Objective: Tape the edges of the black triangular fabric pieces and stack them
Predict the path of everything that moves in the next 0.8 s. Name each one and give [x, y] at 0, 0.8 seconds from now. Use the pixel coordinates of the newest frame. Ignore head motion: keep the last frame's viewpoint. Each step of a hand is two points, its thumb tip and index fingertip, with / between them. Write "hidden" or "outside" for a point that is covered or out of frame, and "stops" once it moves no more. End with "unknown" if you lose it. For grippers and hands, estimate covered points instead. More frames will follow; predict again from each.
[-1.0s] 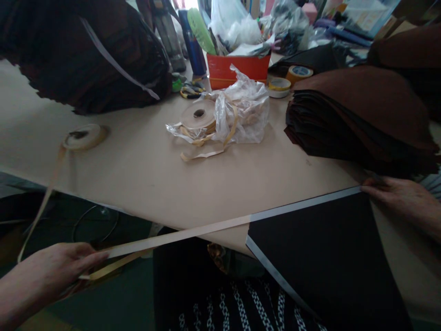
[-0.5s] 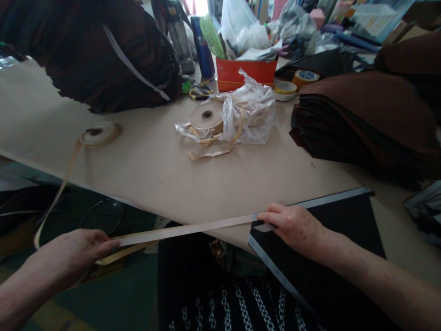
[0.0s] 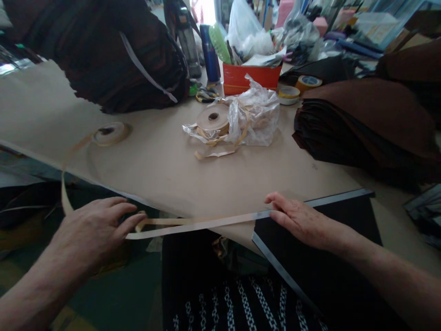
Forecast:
black triangular fabric piece: [334, 265] [340, 245]
beige double-sided tape strip on a roll: [196, 225] [183, 224]
left hand: [139, 214]/[140, 217] [245, 217]/[243, 220]
right hand: [270, 216]/[264, 208] [264, 226]/[256, 207]

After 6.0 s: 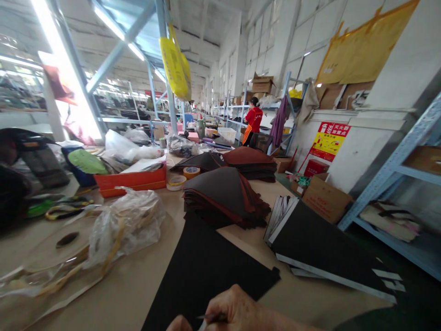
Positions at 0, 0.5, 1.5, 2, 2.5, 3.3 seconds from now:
yellow-handled blade: [212, 318] [226, 314] [249, 302] [253, 292] [280, 260] [276, 265]
beige double-sided tape strip on a roll: [202, 325] outside outside outside [231, 318] [232, 317]
right hand: outside [216, 329]/outside outside/[230, 330] [252, 313]/[257, 316] [279, 271]/[280, 276] [280, 274]/[281, 271]

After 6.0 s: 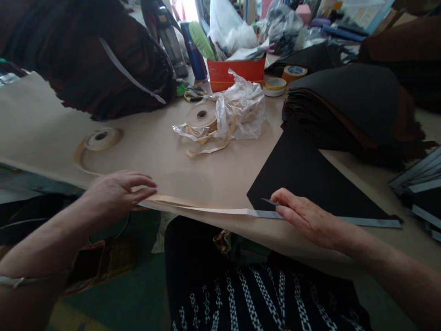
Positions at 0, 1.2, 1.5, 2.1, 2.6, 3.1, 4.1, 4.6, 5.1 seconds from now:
black triangular fabric piece: [307, 182] [307, 182] [307, 182] [307, 182] [307, 182] [299, 186] [307, 225] [319, 231] [319, 231]
yellow-handled blade: [272, 202] [269, 234] [270, 234] [268, 234] [326, 216] [358, 200] [355, 229] [330, 212] [339, 188]
beige double-sided tape strip on a roll: [200, 209] [167, 223] [170, 201] [180, 196] [176, 220] [194, 219] [208, 217] [222, 227] [293, 208]
left hand: [166, 192]/[169, 192] [230, 219]/[234, 220] [244, 220]/[242, 213] [250, 217]/[246, 226] [240, 218]/[236, 229] [253, 210]/[248, 222] [262, 225]/[256, 236] [290, 233]/[283, 245] [275, 219]/[267, 231]
right hand: [276, 209]/[270, 209] [265, 221]/[254, 209] [265, 222]/[254, 209] [265, 221]/[255, 212] [319, 208]/[311, 204] [347, 198]/[339, 186] [351, 227]/[342, 212] [314, 229]/[305, 223] [328, 197]/[334, 201]

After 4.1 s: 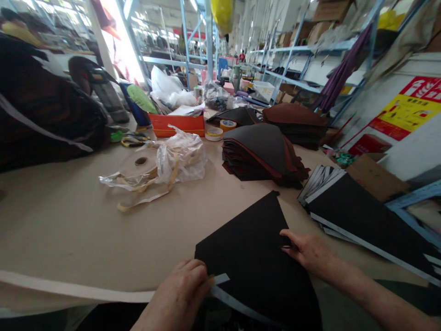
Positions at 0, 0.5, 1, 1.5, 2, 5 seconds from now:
yellow-handled blade: [289, 247] [260, 242] [267, 216] [280, 188] [279, 188] [200, 231]
beige double-sided tape strip on a roll: [138, 296] [155, 304] [237, 247] [235, 226] [234, 225] [112, 312]
left hand: [209, 278]/[204, 296] [231, 278]/[228, 295] [220, 266]/[216, 283] [201, 250]/[192, 270] [201, 245]/[191, 265] unknown
right hand: [286, 247]/[279, 235] [249, 265]/[246, 260] [262, 226]/[266, 229] [278, 197]/[280, 199] [279, 197]/[277, 197] [197, 244]/[199, 241]

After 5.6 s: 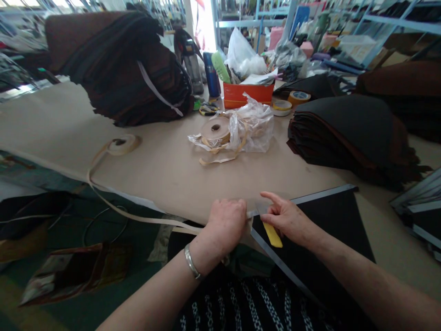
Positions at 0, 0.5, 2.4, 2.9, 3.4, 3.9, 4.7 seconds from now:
black triangular fabric piece: [327, 234] [327, 234] outside outside stops
black triangular fabric piece: [348, 120] [348, 120] [348, 120] [345, 106] [348, 89] [292, 192] [299, 190]
yellow-handled blade: [269, 228] [264, 233] outside [342, 129] [336, 177] [328, 231] [324, 222]
beige double-sided tape strip on a roll: [186, 225] [183, 220] hidden hidden hidden [252, 204] [307, 239]
left hand: [243, 214]/[241, 215] [249, 217]/[246, 224] unknown
right hand: [262, 218]/[257, 200] [261, 221]/[254, 212] outside [341, 133]/[345, 128] [371, 107]/[357, 109] [336, 228]/[320, 222] [326, 234]/[331, 237]

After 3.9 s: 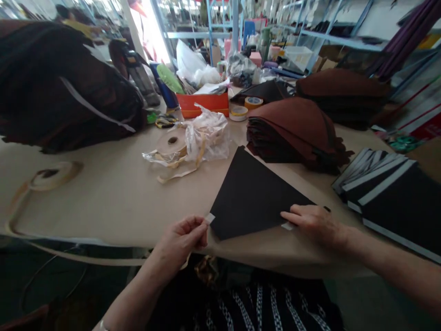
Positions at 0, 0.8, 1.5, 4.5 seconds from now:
yellow-handled blade: [289, 225] [280, 220] [336, 203] [272, 220]
beige double-sided tape strip on a roll: [208, 220] [267, 241] [278, 222] [172, 249]
left hand: [212, 224]/[208, 232] [261, 243]/[252, 257] [245, 228]/[234, 241] [80, 269]/[70, 278]
right hand: [295, 221]/[283, 218] [282, 231]/[286, 234] [333, 212]/[333, 215] [274, 227]/[267, 226]

